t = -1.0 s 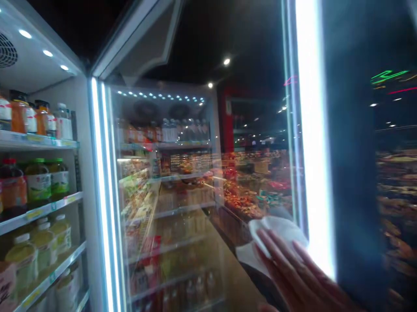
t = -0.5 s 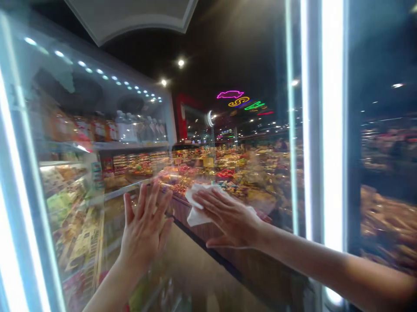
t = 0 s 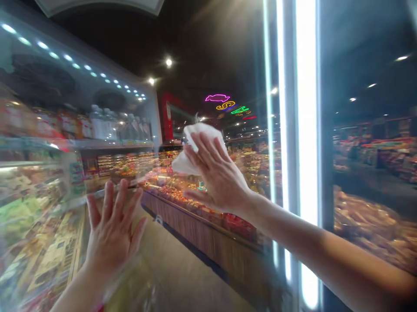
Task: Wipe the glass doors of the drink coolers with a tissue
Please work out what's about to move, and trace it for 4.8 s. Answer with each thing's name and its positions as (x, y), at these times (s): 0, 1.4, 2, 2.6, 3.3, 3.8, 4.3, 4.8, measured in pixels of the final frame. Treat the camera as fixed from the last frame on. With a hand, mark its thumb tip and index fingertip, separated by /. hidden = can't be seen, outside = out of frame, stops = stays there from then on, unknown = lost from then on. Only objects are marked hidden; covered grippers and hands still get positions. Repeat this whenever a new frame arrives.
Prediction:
white tissue: (197, 150) (83, 229) (205, 207) (234, 260) (164, 246) (109, 250) (127, 206) (183, 234)
left hand: (146, 215)/(143, 190) (62, 232)/(40, 206) (153, 262)/(141, 235) (174, 262)/(169, 235) (114, 275)/(98, 251) (79, 278)/(49, 261) (64, 284)/(36, 265) (120, 273)/(108, 248)
right hand: (176, 207)/(179, 155) (75, 267)/(73, 215) (173, 250)/(188, 215) (217, 272)/(234, 238) (153, 271)/(167, 234) (98, 271)/(102, 235) (94, 251)/(100, 219) (160, 272)/(173, 233)

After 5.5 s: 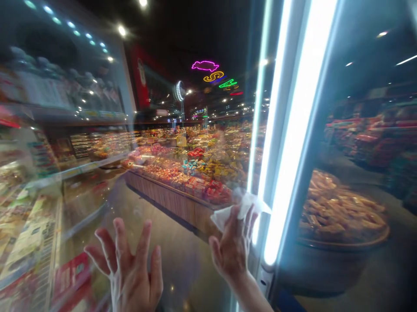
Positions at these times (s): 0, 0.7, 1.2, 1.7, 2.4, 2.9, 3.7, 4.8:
white tissue: (242, 211) (227, 209) (91, 248) (36, 221) (138, 232) (243, 206) (178, 233) outside
left hand: (151, 247)/(146, 224) (104, 261)/(85, 242) (29, 297)/outside outside (71, 274)/(33, 261) (145, 251)/(135, 230) (131, 255)/(118, 233) unknown
right hand: (206, 238)/(229, 210) (190, 236)/(216, 209) (82, 273)/(84, 234) (23, 258)/(7, 221) (134, 246)/(129, 219) (207, 233)/(221, 210) (169, 257)/(173, 221) outside

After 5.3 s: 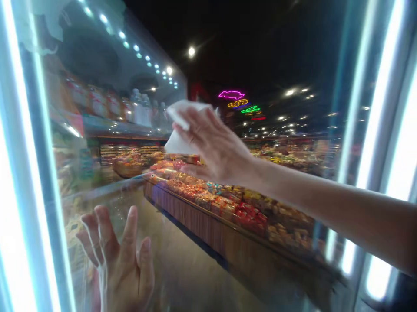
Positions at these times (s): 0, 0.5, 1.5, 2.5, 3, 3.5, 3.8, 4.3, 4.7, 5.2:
white tissue: (187, 127) (314, 128) (239, 225) (152, 286) (304, 242) (325, 308) (289, 282) outside (156, 292) outside
left hand: (144, 237)/(132, 210) (247, 198)/(271, 165) (191, 285)/(195, 261) outside/(100, 308) outside/(233, 289) outside outside outside outside outside
right hand: (177, 181)/(170, 136) (281, 171)/(297, 126) (224, 268)/(226, 235) outside/(147, 285) (273, 273)/(296, 251) (295, 303)/(321, 288) (274, 304)/(284, 280) outside outside outside/(223, 311)

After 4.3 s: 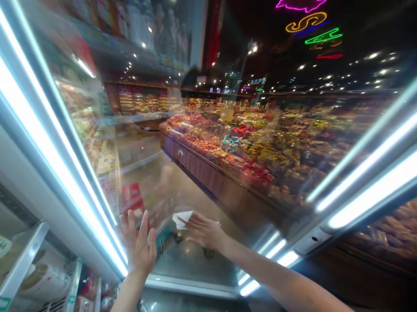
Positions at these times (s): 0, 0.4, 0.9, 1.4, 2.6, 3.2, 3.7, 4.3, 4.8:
white tissue: (184, 220) (150, 196) (196, 216) (242, 222) (151, 169) (204, 157) (304, 176) (290, 177) (206, 165)
left hand: (153, 228)/(146, 212) (142, 232)/(133, 217) (165, 220)/(156, 206) (198, 219)/(191, 205) (148, 218)/(135, 208) (162, 202)/(148, 190) (219, 202)/(227, 186) (208, 194)/(214, 178) (152, 191)/(140, 174)
right hand: (182, 231)/(176, 215) (156, 221)/(147, 205) (203, 228)/(193, 211) (246, 230)/(235, 214) (164, 201)/(146, 180) (196, 190)/(194, 163) (264, 194)/(296, 176) (251, 194)/(272, 175) (183, 189)/(191, 167)

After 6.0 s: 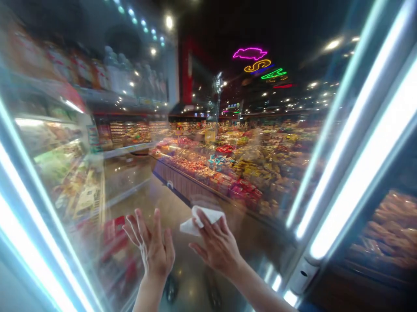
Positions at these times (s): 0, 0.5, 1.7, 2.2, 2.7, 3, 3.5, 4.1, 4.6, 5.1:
white tissue: (201, 221) (278, 209) (169, 153) (101, 94) (111, 133) (182, 145) (313, 111) (275, 122) (174, 172) (115, 214)
left hand: (164, 228)/(156, 212) (217, 228)/(222, 211) (129, 165)/(121, 138) (92, 165)/(67, 138) (92, 168)/(62, 139) (147, 158)/(139, 127) (236, 156)/(265, 122) (200, 172)/(215, 140) (133, 199)/(129, 175) (98, 225)/(85, 207)
right hand: (197, 233)/(198, 209) (246, 230)/(255, 207) (170, 178)/(156, 136) (108, 155)/(88, 109) (123, 165)/(96, 121) (190, 167)/(172, 114) (270, 174)/(297, 122) (244, 183)/(267, 136) (171, 207)/(166, 172) (118, 238)/(105, 211)

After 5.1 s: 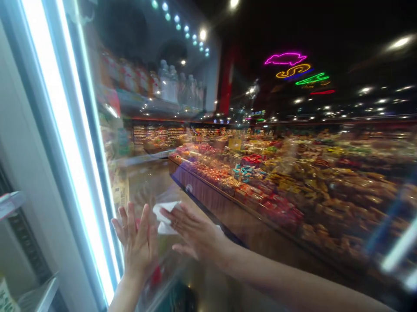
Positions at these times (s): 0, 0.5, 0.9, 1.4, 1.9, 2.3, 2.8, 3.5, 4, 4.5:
white tissue: (167, 218) (168, 226) (228, 256) (283, 237) (325, 232) (238, 210) (184, 246) (148, 243) (143, 234) (177, 206)
left hand: (152, 226)/(148, 207) (145, 244)/(139, 226) (192, 252)/(193, 234) (322, 299)/(373, 297) (346, 248)/(346, 224) (258, 227)/(265, 209) (188, 242)/(188, 230) (158, 242)/(152, 232) (157, 238)/(148, 225) (202, 227)/(195, 212)
right hand: (170, 243)/(161, 213) (173, 250)/(164, 226) (233, 263)/(223, 240) (289, 259)/(277, 241) (364, 262)/(373, 244) (335, 240)/(385, 231) (251, 232)/(270, 217) (236, 223)/(252, 209) (236, 224)/(253, 209) (282, 234)/(311, 222)

